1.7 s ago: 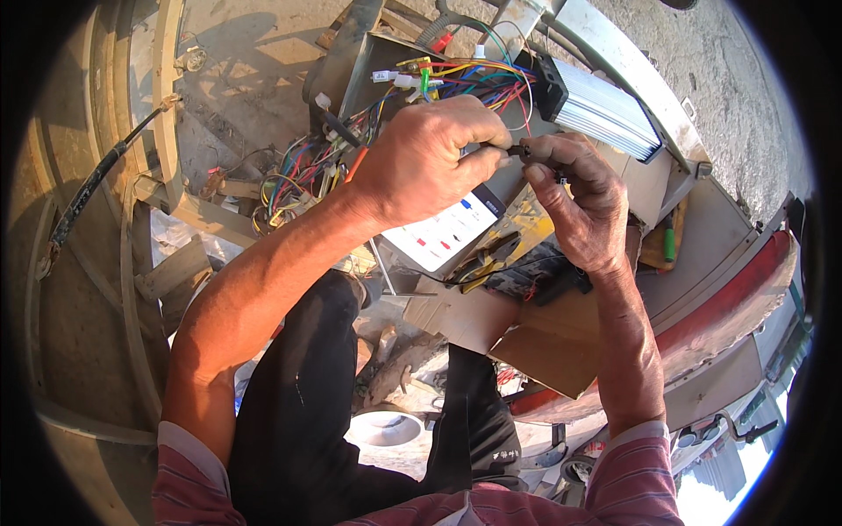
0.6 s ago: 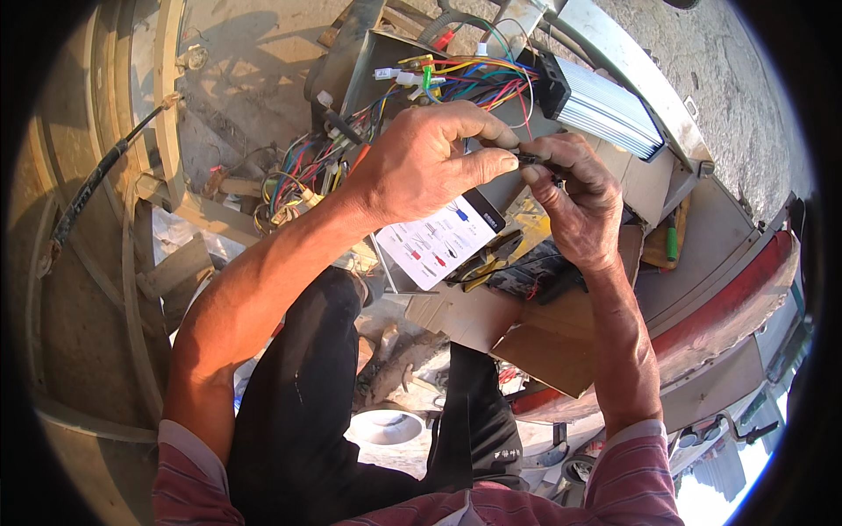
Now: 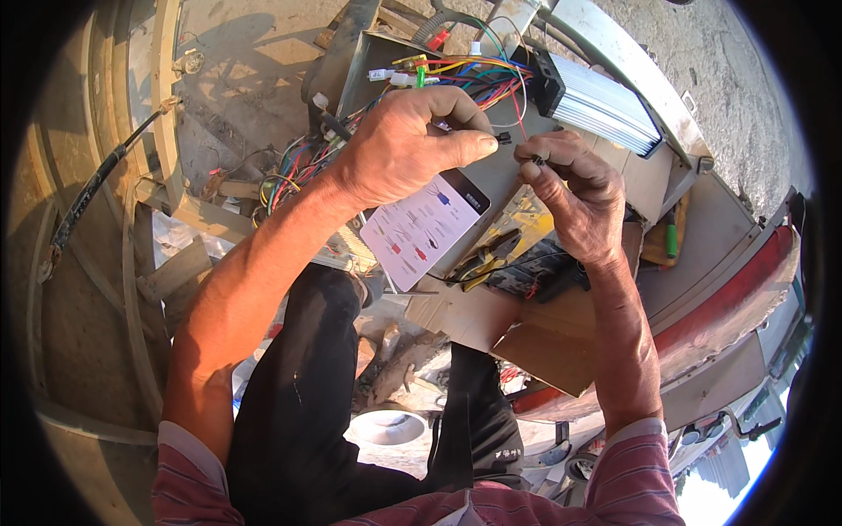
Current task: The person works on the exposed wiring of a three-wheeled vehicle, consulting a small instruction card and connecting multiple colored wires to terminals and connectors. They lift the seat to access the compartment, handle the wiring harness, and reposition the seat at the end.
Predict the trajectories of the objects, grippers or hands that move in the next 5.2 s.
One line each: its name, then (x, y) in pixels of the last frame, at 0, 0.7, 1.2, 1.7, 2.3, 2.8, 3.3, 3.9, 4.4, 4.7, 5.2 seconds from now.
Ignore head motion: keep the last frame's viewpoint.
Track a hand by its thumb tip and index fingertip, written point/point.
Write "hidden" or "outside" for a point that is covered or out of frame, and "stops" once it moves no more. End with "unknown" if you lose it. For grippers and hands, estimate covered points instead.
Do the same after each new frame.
small white instruction card: (422, 229) (422, 230) (424, 226) (425, 224) (449, 233) (363, 212) (392, 175) (395, 255) (407, 228) (404, 201) (401, 187)
controller's multicolored wire bundle with connectors: (464, 82) (465, 83) (467, 81) (466, 81) (467, 82) (480, 86) (486, 85) (491, 96) stops
left hand: (490, 147)/(483, 144) (488, 157)/(481, 155) (489, 152)/(480, 148) (486, 156)/(478, 152) (508, 165)/(506, 148) (371, 131)/(368, 101) (401, 109)/(392, 91) (416, 192)/(415, 188) (397, 193)/(406, 204) (373, 186)/(391, 193) (366, 189)/(387, 195)
right hand: (527, 171)/(521, 148) (530, 160)/(521, 137) (522, 159)/(514, 147) (518, 164)/(510, 141) (531, 167)/(531, 148) (610, 164)/(595, 157) (628, 155)/(614, 151) (600, 189)/(593, 174) (591, 190)/(585, 174) (586, 188)/(581, 173) (572, 191)/(571, 175)

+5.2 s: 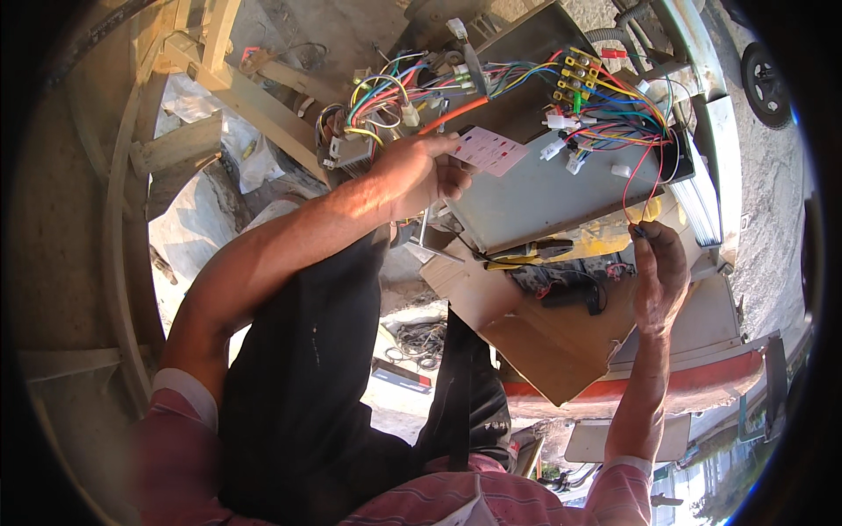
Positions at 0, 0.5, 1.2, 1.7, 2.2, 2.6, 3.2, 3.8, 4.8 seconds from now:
controller's multicolored wire bundle with connectors: (616, 121) (618, 122) (614, 121) (614, 123) (620, 142) (627, 157) (608, 141) (605, 138) (616, 132)
left hand: (454, 137)/(469, 152) (475, 167)/(467, 186) (518, 123)/(490, 79) (517, 125)/(503, 114) (512, 119)/(504, 109) (511, 118)/(501, 106) (507, 120)/(501, 107) (507, 119)/(498, 108) (533, 155)/(538, 116)
right hand: (641, 240)/(643, 226) (639, 242)/(641, 228) (637, 240)/(645, 220) (587, 148)/(583, 104) (606, 180)/(593, 156) (613, 212)/(611, 189) (592, 124)/(593, 105) (585, 126)/(586, 106) (659, 166)/(648, 136)

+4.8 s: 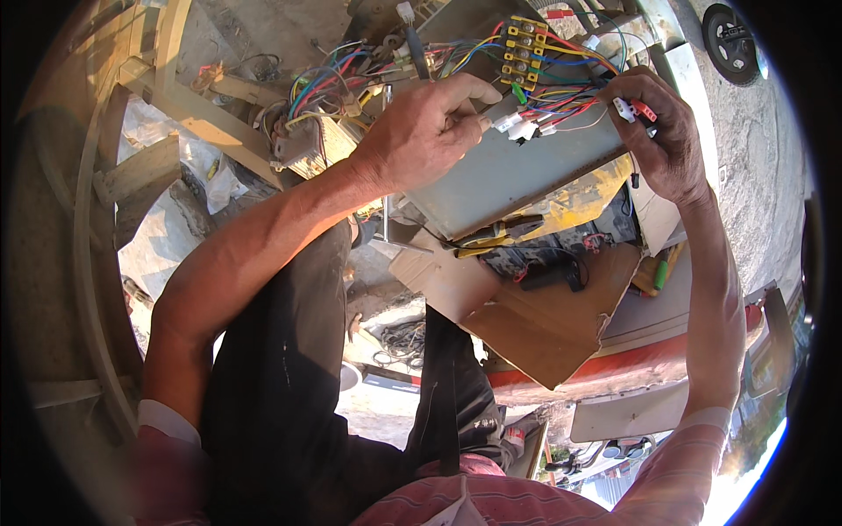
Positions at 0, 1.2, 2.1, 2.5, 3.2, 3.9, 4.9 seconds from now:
controller's multicolored wire bundle with connectors: (572, 96) (606, 90) (620, 72) (618, 72) (615, 72) (590, 115) (577, 95)
left hand: (484, 127)/(486, 88) (541, 150)/(534, 134) (537, 122)/(541, 129) (540, 127)/(537, 137) (541, 133)/(536, 141) (532, 137)/(534, 141) (540, 133)/(533, 142)
right hand: (622, 121)/(605, 91) (619, 105)/(619, 78) (657, 73)/(634, 57) (657, 68)/(639, 69) (662, 74)/(634, 63) (608, 169)/(598, 144) (598, 209)/(598, 180)

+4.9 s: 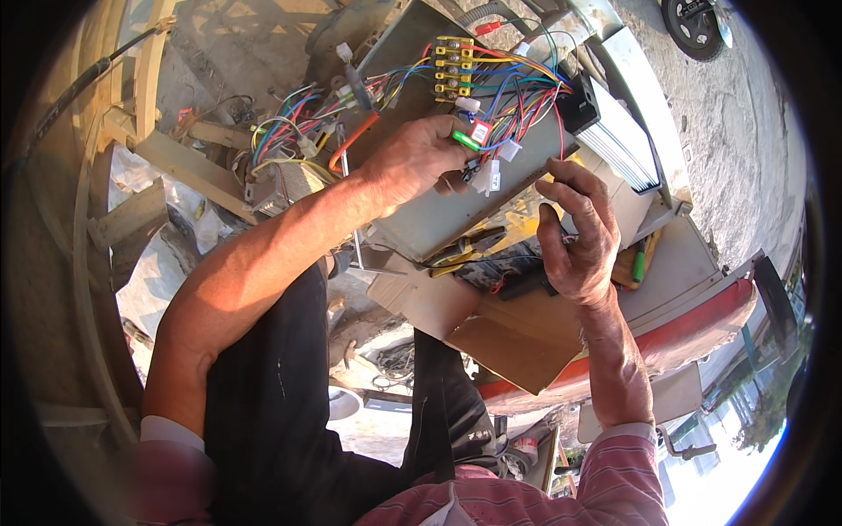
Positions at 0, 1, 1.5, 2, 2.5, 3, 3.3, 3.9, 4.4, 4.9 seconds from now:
controller's multicolored wire bundle with connectors: (524, 103) (511, 102) (511, 99) (506, 101) (503, 97) (506, 97) (506, 96) (508, 96) (514, 96) (518, 106)
left hand: (483, 148)/(481, 157) (486, 159)/(492, 158) (477, 157)/(486, 150) (477, 154)/(478, 154) (443, 154)/(445, 152) (427, 150)/(433, 132) (432, 157)/(434, 136) (435, 165)/(419, 158) (452, 131)/(430, 117) (472, 196)/(461, 177)
right hand: (551, 213)/(543, 184) (523, 136)/(507, 133) (550, 142)/(535, 150) (573, 147)/(554, 161) (573, 157)/(548, 160) (574, 171)/(541, 161) (563, 175)/(540, 166) (578, 186)/(559, 166) (581, 202)/(576, 180) (581, 210)/(579, 195)

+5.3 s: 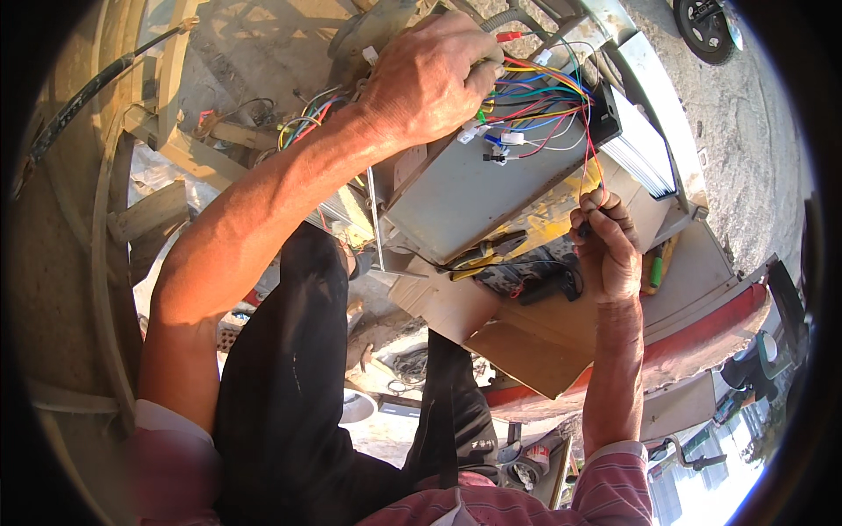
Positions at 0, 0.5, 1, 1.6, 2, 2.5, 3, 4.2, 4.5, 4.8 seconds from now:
controller's multicolored wire bundle with connectors: (539, 103) (539, 105) (537, 101) (541, 105) (550, 114) (543, 114) (534, 109) (518, 107) stops
left hand: (489, 68)/(488, 56) (526, 64)/(525, 49) (523, 57)/(514, 48) (504, 127)/(498, 106) (495, 200)/(509, 155) (496, 211)/(517, 168) (496, 205)/(519, 180) (446, 188)/(460, 152) (361, 108)/(360, 94) (366, 112)/(363, 107)
right hand: (595, 214)/(594, 198) (591, 217)/(589, 202) (592, 216)/(590, 201) (595, 216)/(593, 202) (592, 213)/(590, 200) (588, 206)/(590, 185) (501, 122)/(504, 107) (510, 123)/(504, 106) (511, 120)/(503, 103) (514, 117)/(504, 97)

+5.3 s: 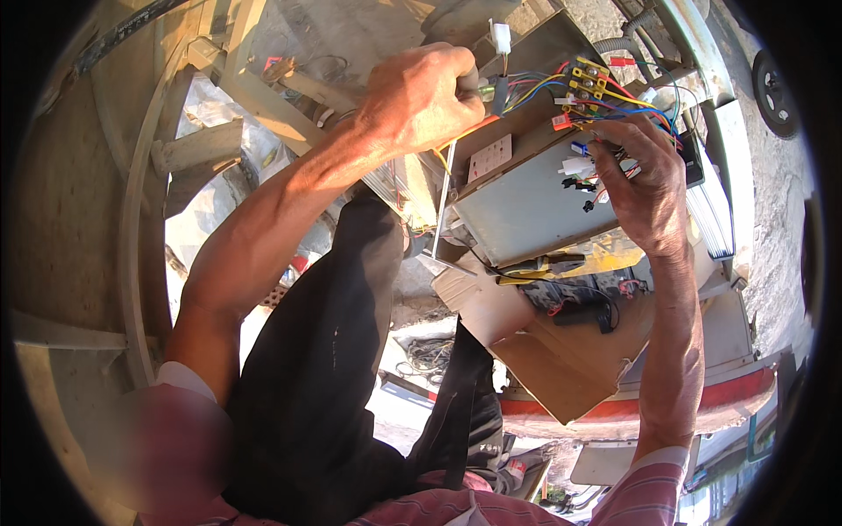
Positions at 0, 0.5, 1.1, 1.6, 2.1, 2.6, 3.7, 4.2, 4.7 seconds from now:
controller's multicolored wire bundle with connectors: (624, 134) (633, 138) (640, 130) (640, 130) (640, 130) (640, 130) (633, 115) stops
dusty vehicle wiring harness: (441, 100) (491, 127) (495, 129) (491, 128) (473, 116) (467, 108) (474, 95) stops
left hand: (464, 95)/(460, 82) (545, 134)/(528, 127) (548, 150)/(537, 136) (533, 140)/(515, 131) (503, 144)/(500, 129) (495, 121)/(490, 107) (543, 73)/(542, 72) (541, 76)/(544, 73) (535, 78)/(535, 71)
right hand: (599, 147)/(594, 124) (594, 151)/(596, 134) (567, 150)/(558, 118) (570, 140)/(571, 118) (582, 131)/(579, 107) (574, 120)/(576, 103) (558, 89)/(565, 83) (557, 92)/(565, 84) (557, 94)/(560, 90)

